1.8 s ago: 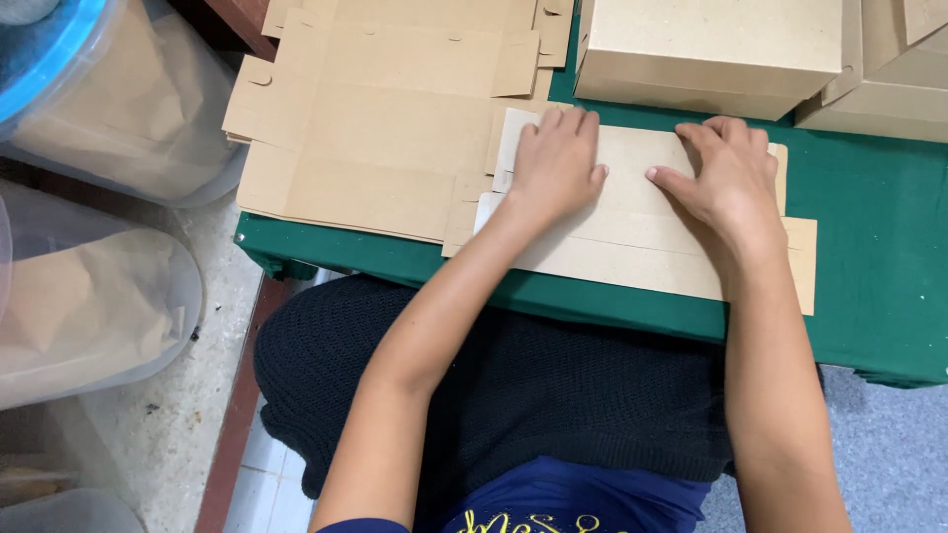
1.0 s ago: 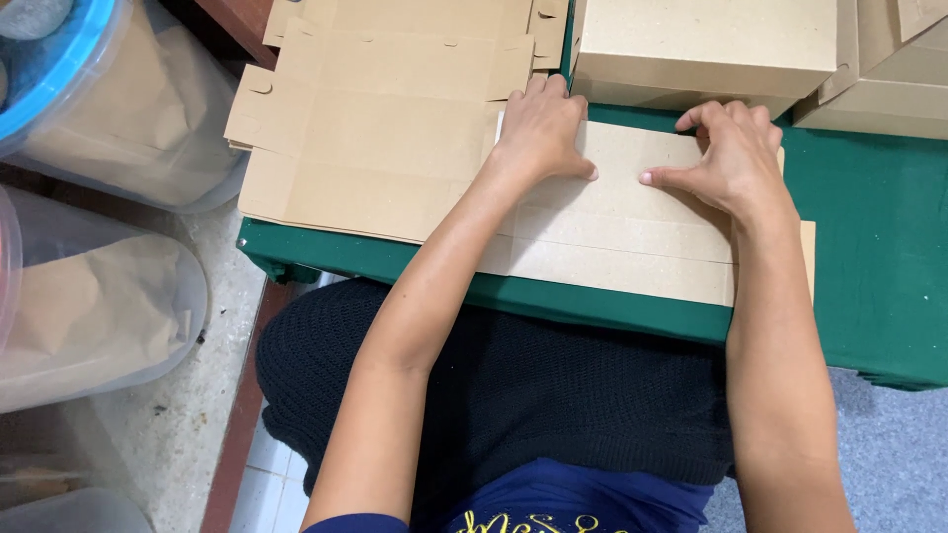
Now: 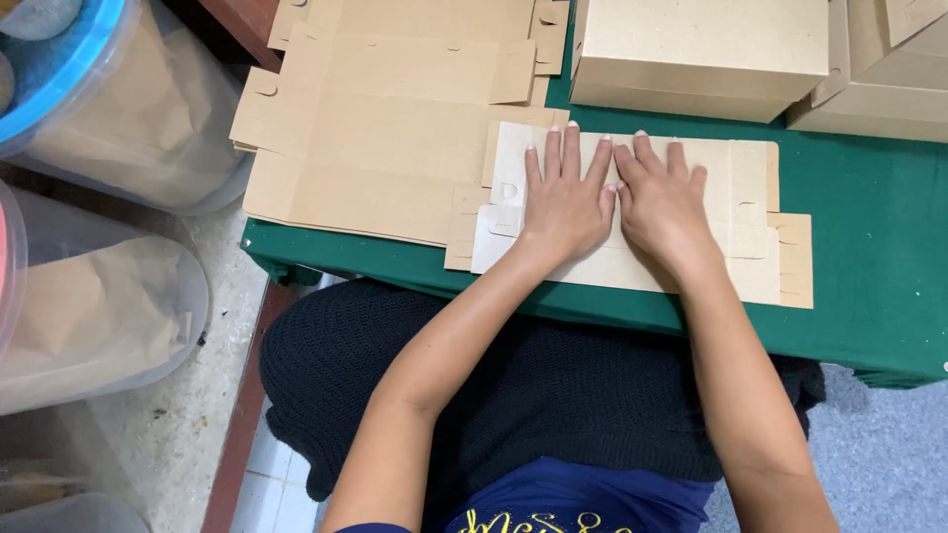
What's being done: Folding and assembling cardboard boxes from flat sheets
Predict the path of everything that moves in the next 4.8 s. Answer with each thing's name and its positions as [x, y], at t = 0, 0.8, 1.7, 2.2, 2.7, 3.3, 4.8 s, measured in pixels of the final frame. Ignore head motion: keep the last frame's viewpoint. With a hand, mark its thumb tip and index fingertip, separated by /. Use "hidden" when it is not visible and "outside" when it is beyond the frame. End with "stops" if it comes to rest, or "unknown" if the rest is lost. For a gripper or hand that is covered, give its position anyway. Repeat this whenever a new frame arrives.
die-cut brown cardboard box blank: [630, 212] [624, 211] [625, 209] [628, 211] [626, 201] [635, 205] [619, 127]
left hand: [611, 187]/[603, 143] [608, 186]/[617, 148] [609, 197]/[603, 148] [588, 197]/[574, 146] [647, 206]/[642, 134] [634, 183]/[672, 144] [428, 73]/[425, 59]
right hand: [623, 185]/[619, 152] [627, 175]/[649, 139] [659, 192]/[692, 151] [662, 191]/[686, 153] [642, 256]/[658, 192] [678, 234]/[749, 168] [821, 151]/[840, 120]

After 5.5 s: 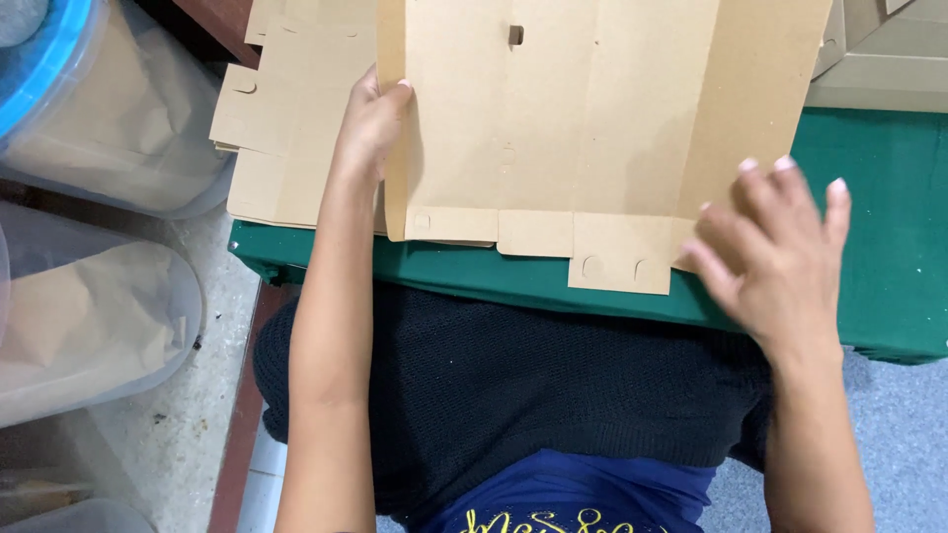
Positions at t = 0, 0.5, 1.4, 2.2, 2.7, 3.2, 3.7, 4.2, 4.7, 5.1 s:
die-cut brown cardboard box blank: [592, 96] [597, 93] [585, 94] [588, 93] [590, 95] [590, 96] [594, 89] [601, 85] [617, 106] [617, 104]
left hand: [404, 91]/[406, 64] [537, 127]/[532, 74] [639, 199]/[663, 159] [664, 244]/[670, 205] [666, 246]/[670, 202] [667, 247]/[672, 208] [654, 247]/[652, 196] [645, 225]/[637, 168] [596, 285]/[601, 217] [558, 228]/[573, 220]
right hand: [690, 245]/[711, 209] [713, 264]/[712, 230] [712, 204]/[726, 168] [677, 235]/[672, 220] [710, 250]/[717, 219] [716, 237]/[725, 214] [665, 226]/[668, 188] [656, 222]/[664, 183] [670, 244]/[683, 214] [629, 233]/[638, 214]

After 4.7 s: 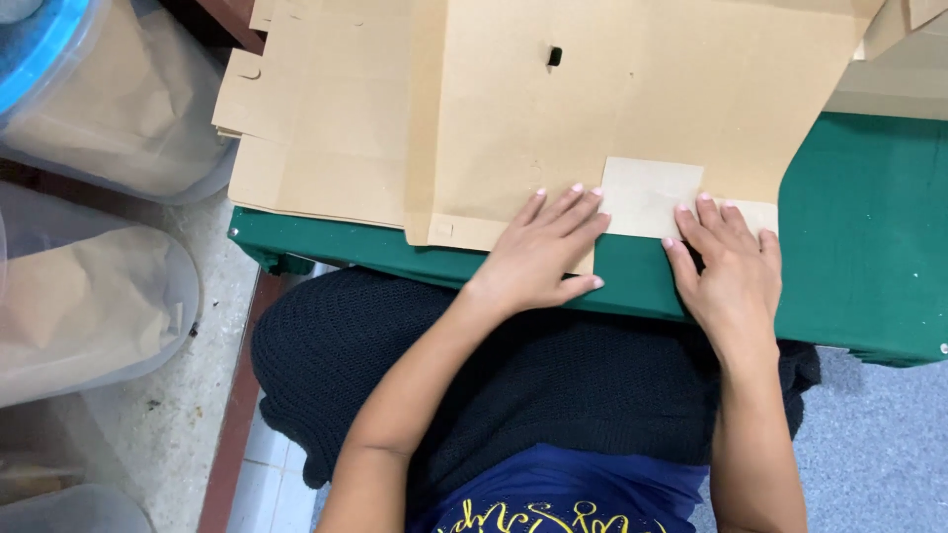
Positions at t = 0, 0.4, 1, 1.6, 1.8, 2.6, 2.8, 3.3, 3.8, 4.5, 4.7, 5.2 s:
left hand: [596, 281]/[603, 214] [560, 223]/[576, 215] [562, 207]/[581, 181] [541, 211]/[576, 158] [531, 206]/[571, 158] [452, 207]/[469, 206] [452, 199]/[474, 179] [474, 245]/[472, 214] [493, 234]/[505, 215] [453, 224]/[466, 205] [471, 235]/[471, 200] [478, 245]/[472, 200]
right hand: [670, 242]/[685, 212] [631, 230]/[640, 212] [570, 243]/[565, 218] [551, 247]/[550, 217] [541, 233]/[541, 213] [526, 217]/[558, 223] [523, 205]/[545, 205] [517, 209]/[531, 205] [523, 207]/[531, 203] [524, 207]/[531, 203] [520, 218]/[520, 224] [488, 241]/[486, 215]

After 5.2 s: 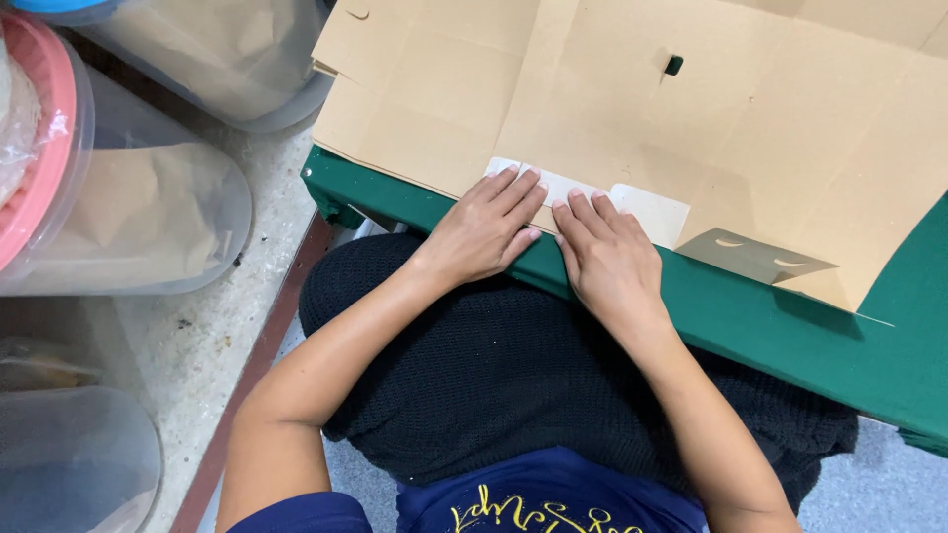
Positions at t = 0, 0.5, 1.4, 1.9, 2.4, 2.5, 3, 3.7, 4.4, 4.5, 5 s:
die-cut brown cardboard box blank: [726, 118] [744, 114] [727, 137] [716, 146] [715, 147] [712, 152] [708, 165] [703, 173] [696, 174] [697, 173] [691, 178]
left hand: [541, 231]/[545, 185] [537, 229]/[546, 188] [604, 12]/outside [578, 43]/[587, 42] [577, 33]/[588, 39] [569, 58]/[586, 41] [594, 102]/[594, 58] [575, 96]/[579, 57] [578, 98]/[582, 60] [578, 97]/[578, 55] [579, 97]/[591, 62]
right hand: [554, 230]/[557, 203] [566, 237]/[570, 208] [565, 206]/[574, 179] [559, 210]/[566, 180] [557, 210]/[566, 180] [556, 210]/[564, 181] [580, 151]/[612, 98] [590, 109]/[609, 70] [587, 110]/[610, 71] [587, 107]/[615, 70] [614, 104]/[673, 39]

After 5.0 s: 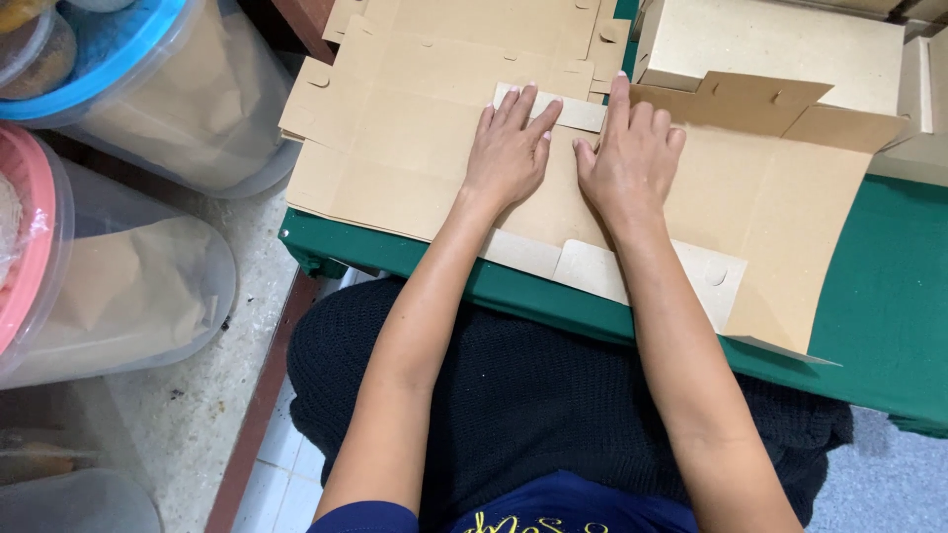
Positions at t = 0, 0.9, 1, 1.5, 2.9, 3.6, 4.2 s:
die-cut brown cardboard box blank: [664, 201] [657, 211] [652, 208] [642, 208] [642, 206] [642, 213] [642, 221]
left hand: [547, 134]/[555, 100] [581, 134]/[560, 96] [596, 139]/[597, 101] [602, 150]/[604, 115] [607, 145]/[604, 116] [608, 144]/[609, 116] [622, 160]/[623, 129]
right hand: [581, 138]/[629, 75] [620, 145]/[628, 131] [618, 146]/[624, 127] [606, 149]/[634, 132] [659, 147]/[698, 74] [668, 175]/[681, 187] [686, 158]/[699, 165]

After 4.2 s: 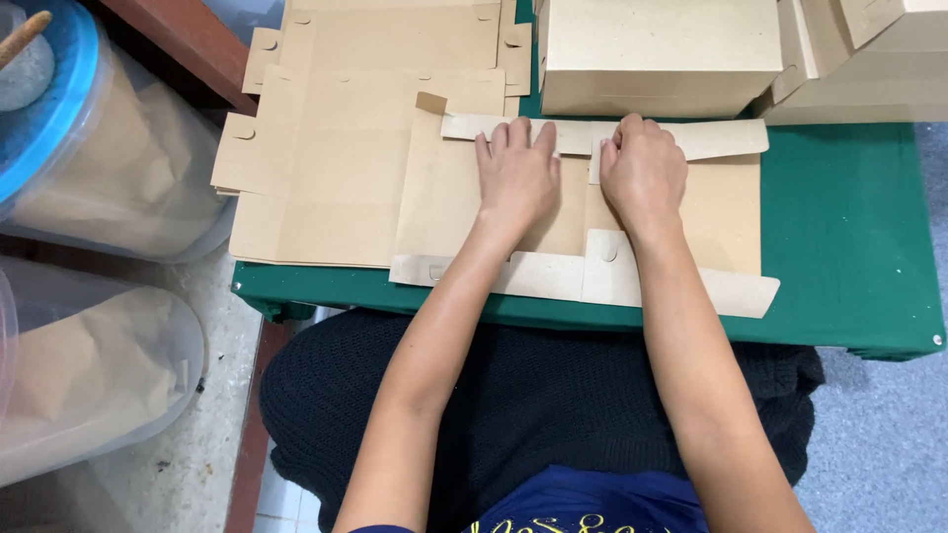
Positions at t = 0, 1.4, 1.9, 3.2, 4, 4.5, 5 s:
left hand: [553, 157]/[549, 128] [613, 167]/[600, 137] [632, 168]/[621, 135] [631, 170]/[614, 132] [631, 168]/[607, 131] stops
right hand: [609, 144]/[622, 149] [680, 146]/[671, 130] [661, 149]/[651, 128] [654, 154]/[724, 136] [651, 160]/[686, 128] [647, 158]/[660, 134] [647, 161]/[685, 131]

